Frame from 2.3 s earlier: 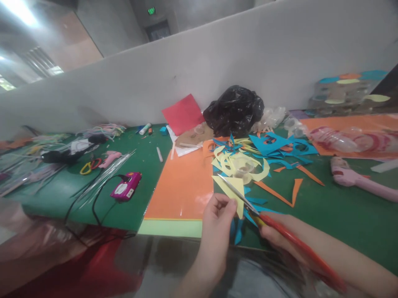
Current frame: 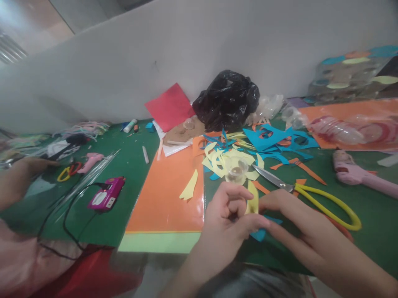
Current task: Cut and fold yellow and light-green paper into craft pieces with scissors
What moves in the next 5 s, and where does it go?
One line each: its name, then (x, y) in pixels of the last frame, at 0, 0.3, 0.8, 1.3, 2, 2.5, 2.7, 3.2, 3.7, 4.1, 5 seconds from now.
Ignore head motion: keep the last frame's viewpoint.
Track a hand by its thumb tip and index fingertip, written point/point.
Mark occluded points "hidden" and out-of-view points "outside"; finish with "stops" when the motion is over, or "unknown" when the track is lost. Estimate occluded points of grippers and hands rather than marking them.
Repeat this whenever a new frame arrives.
yellow paper hexagon: (252, 201) (250, 204) (254, 190) (252, 177) (236, 164) (237, 164) (237, 164) (230, 165) stops
left hand: (268, 214)/(251, 202) (269, 221)/(250, 204) (248, 191)/(246, 186) (248, 173)/(247, 170) (226, 157)/(223, 159) (226, 158)/(223, 161) (227, 158)/(224, 161) (225, 155)/(223, 160) (215, 148)/(217, 158) (216, 150)/(219, 158) (216, 150)/(220, 160)
right hand: (259, 219)/(256, 222) (255, 228)/(253, 224) (265, 180)/(264, 187) (261, 182)/(270, 191) (246, 156)/(265, 169) (246, 159)/(264, 172) (245, 159)/(264, 172) (232, 177)/(227, 155) (228, 184)/(224, 163) stops

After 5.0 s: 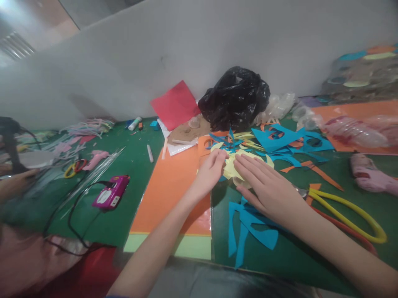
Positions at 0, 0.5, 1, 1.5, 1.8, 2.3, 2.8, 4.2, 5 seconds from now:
yellow paper hexagon: (237, 166) (238, 168) (236, 171) (236, 171) (236, 171) (236, 171) (236, 170) (247, 164) (248, 166)
left hand: (225, 151)/(228, 161) (232, 154)/(228, 168) (237, 160)/(228, 169) (236, 160)/(229, 169) (237, 159)/(227, 170) (238, 160)/(226, 171) (238, 159)/(229, 168) (260, 191)/(269, 194) (224, 157)/(225, 159)
right hand: (238, 186)/(234, 163) (236, 185)/(235, 163) (236, 184)/(234, 163) (235, 184)/(234, 163) (234, 184)/(234, 163) (235, 183)/(233, 163) (238, 183)/(233, 162) (263, 170)/(262, 154) (319, 161)/(301, 153)

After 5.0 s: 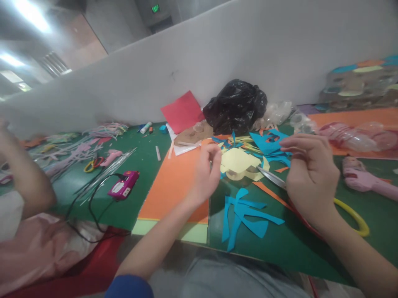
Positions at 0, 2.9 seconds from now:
left hand: (219, 152)/(221, 155) (239, 172)/(246, 168)

